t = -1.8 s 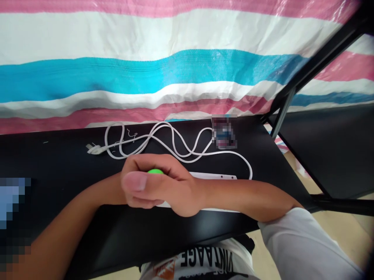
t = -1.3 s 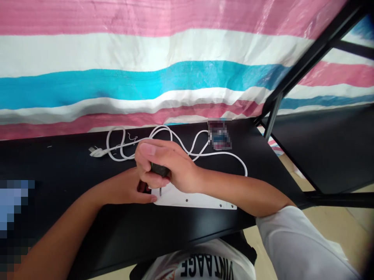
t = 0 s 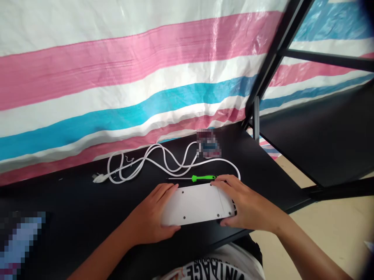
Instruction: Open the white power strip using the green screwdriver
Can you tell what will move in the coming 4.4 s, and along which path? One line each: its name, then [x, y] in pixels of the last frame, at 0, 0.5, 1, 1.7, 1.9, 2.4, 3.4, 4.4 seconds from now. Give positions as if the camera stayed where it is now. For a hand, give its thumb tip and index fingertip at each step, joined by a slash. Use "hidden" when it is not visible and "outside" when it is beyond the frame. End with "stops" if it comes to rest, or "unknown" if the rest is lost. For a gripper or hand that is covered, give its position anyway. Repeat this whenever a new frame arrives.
white power strip: [193, 205] [191, 207] [190, 209] [191, 209] [190, 209] [190, 210] [189, 215] [188, 214]
left hand: [172, 221]/[177, 187] [169, 224]/[175, 189] [164, 223]/[169, 191] [163, 226]/[169, 197] [160, 224]/[162, 196] [165, 232]/[162, 196] [164, 233]/[165, 199] [166, 233]/[170, 197]
right hand: [225, 223]/[211, 184] [224, 224]/[212, 185] [224, 224]/[213, 186] [224, 226]/[213, 187] [221, 225]/[213, 186] [222, 226]/[214, 186] [222, 228]/[212, 192] [221, 228]/[211, 191]

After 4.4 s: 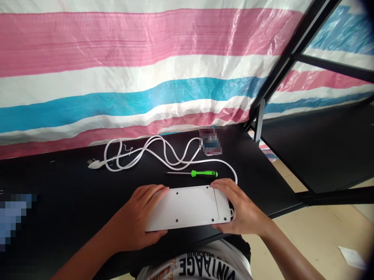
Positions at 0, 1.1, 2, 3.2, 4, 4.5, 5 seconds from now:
green and black screwdriver: [196, 173] [197, 169] [226, 169] [240, 168] [220, 207] [223, 205] [224, 204]
white power strip: [185, 208] [178, 205] stops
left hand: [161, 224]/[169, 190] [173, 223]/[183, 191] [174, 220]/[183, 190] stops
right hand: [216, 224]/[211, 187] [207, 174]/[206, 166] [261, 153]/[244, 160] [223, 173]/[223, 165] [216, 228]/[209, 185] [218, 224]/[209, 185] [218, 223]/[209, 185]

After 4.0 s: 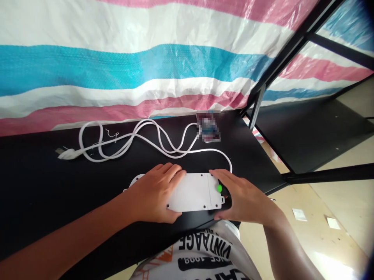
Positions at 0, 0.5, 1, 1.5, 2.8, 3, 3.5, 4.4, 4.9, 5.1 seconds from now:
green and black screwdriver: [223, 192] [226, 190] [227, 189] [232, 186] [248, 152] [245, 152] [234, 152] [226, 153] [226, 150] [228, 147]
right hand: [218, 210]/[211, 172] [220, 207]/[211, 172] [220, 206]/[212, 172] [224, 201]/[218, 171] [296, 116]/[264, 143] [288, 119]/[263, 142] [269, 137]/[252, 144] [274, 138]/[236, 145] [277, 123]/[235, 142] [264, 140]/[238, 139]

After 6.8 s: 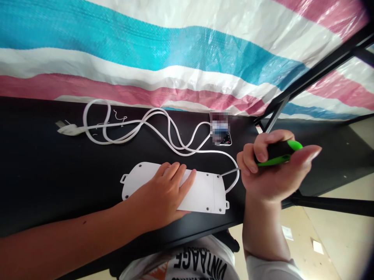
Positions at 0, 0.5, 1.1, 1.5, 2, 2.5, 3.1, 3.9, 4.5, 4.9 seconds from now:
green and black screwdriver: [266, 158] [262, 172] [270, 176] [271, 178] [271, 177] [267, 176] [265, 177] [284, 175] [272, 178] [247, 173]
right hand: [329, 141]/[273, 147] [346, 171]/[275, 167] [345, 180]/[273, 177] [343, 178]/[272, 178] [340, 180]/[272, 175] [363, 176]/[270, 168] [361, 165]/[275, 170] outside/[308, 160] outside/[290, 164] [318, 167]/[251, 162]

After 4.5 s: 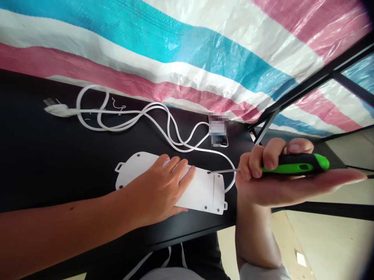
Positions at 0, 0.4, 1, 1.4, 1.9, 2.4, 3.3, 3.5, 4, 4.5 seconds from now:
green and black screwdriver: [275, 166] [253, 158] [258, 158] [257, 155] [268, 159] [263, 164] [285, 162] [280, 162] [269, 154] [269, 149]
left hand: [186, 204]/[192, 168] [187, 204]/[191, 169] [188, 206]/[192, 169] [187, 205]/[191, 169] [188, 204]/[192, 168] [188, 203]/[191, 168] [186, 201]/[193, 167] [183, 200]/[193, 167] [181, 198]/[193, 167] [179, 197]/[193, 166]
right hand: outside/[292, 151] [324, 144]/[257, 148] [337, 145]/[269, 149] [330, 142]/[269, 144] [364, 147]/[273, 147] [347, 172]/[267, 151] outside/[291, 155] outside/[287, 156] [299, 136]/[276, 145] [247, 143]/[245, 147]

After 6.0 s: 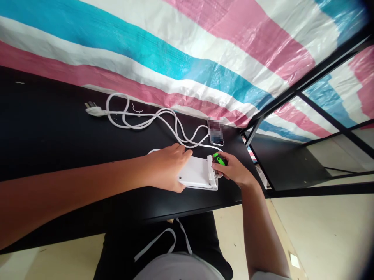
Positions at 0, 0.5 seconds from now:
green and black screwdriver: [220, 159] [249, 144]
left hand: [182, 184]/[189, 159] [184, 181]/[195, 151]
right hand: [210, 164]/[212, 163] [236, 138]/[239, 142]

